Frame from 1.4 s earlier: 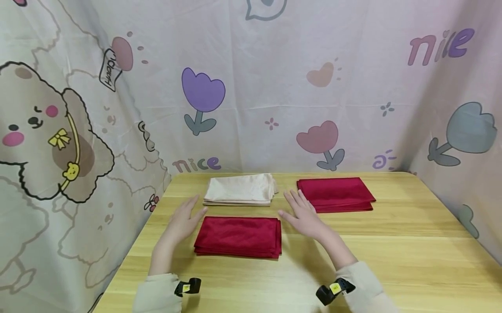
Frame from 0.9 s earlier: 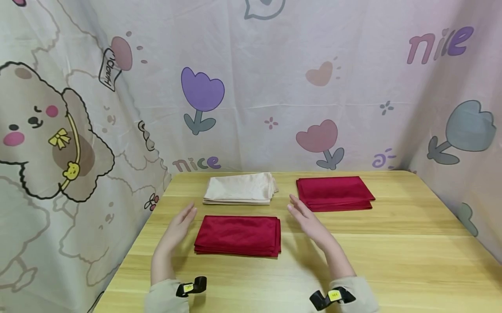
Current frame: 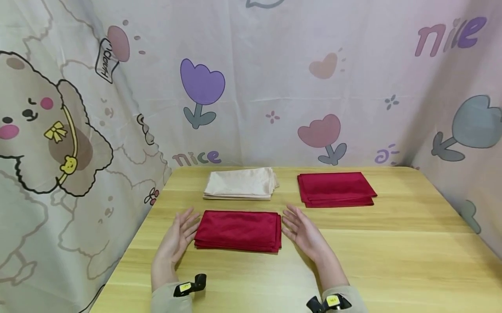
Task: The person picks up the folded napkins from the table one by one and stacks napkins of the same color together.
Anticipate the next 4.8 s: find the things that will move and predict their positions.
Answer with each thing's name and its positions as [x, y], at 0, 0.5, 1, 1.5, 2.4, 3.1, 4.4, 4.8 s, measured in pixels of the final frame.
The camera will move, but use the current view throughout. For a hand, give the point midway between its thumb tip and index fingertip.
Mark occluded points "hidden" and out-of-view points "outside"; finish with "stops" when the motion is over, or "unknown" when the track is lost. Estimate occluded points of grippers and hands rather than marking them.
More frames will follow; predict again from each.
left hand: [178, 211] [183, 212] [186, 210] [184, 209] [193, 210] [197, 212] [215, 225] [215, 224]
right hand: [288, 209] [288, 209] [287, 211] [283, 212] [270, 219] [267, 221] [258, 231] [262, 230]

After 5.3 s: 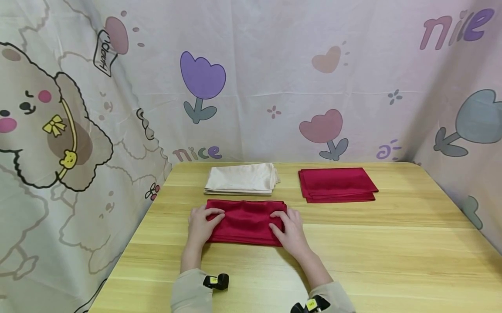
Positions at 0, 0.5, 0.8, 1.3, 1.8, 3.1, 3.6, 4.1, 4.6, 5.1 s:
folded red napkin: [246, 223] [248, 220] [250, 218] [254, 219] [257, 217] [265, 217] [271, 216] [277, 215] [283, 213] [288, 211]
left hand: [218, 216] [220, 215] [222, 215] [225, 214] [227, 214] [233, 217] [238, 218] [243, 218] [249, 215] [253, 211]
right hand: [266, 223] [268, 221] [271, 219] [274, 216] [277, 215] [287, 216] [294, 214] [299, 213] [306, 213] [312, 212]

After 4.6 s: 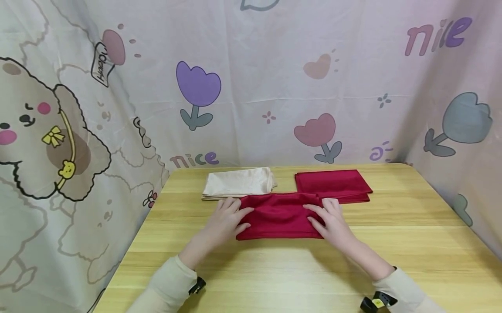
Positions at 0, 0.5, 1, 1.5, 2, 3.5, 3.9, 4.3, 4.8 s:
folded red napkin: [280, 216] [285, 214] [290, 211] [298, 208] [303, 205] [319, 193] [322, 191] [326, 188] [331, 186]
left hand: [247, 219] [251, 214] [258, 212] [263, 210] [268, 207] [286, 196] [290, 194] [292, 191] [297, 190]
right hand: [303, 215] [308, 214] [314, 212] [320, 209] [326, 206] [343, 192] [346, 189] [350, 186] [354, 184]

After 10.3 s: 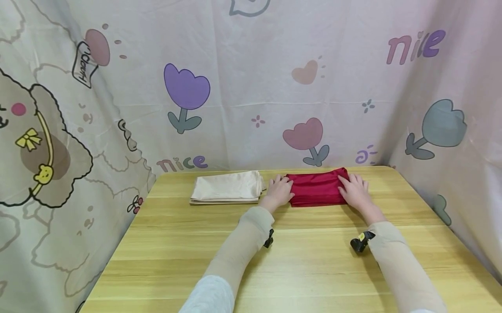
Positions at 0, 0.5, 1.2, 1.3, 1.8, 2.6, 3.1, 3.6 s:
left hand: [290, 188] [289, 188] [288, 188] [288, 188] [287, 188] [286, 187] [283, 187] [278, 188]
right hand: [337, 182] [334, 183] [335, 186] [335, 186] [337, 185] [345, 188] stops

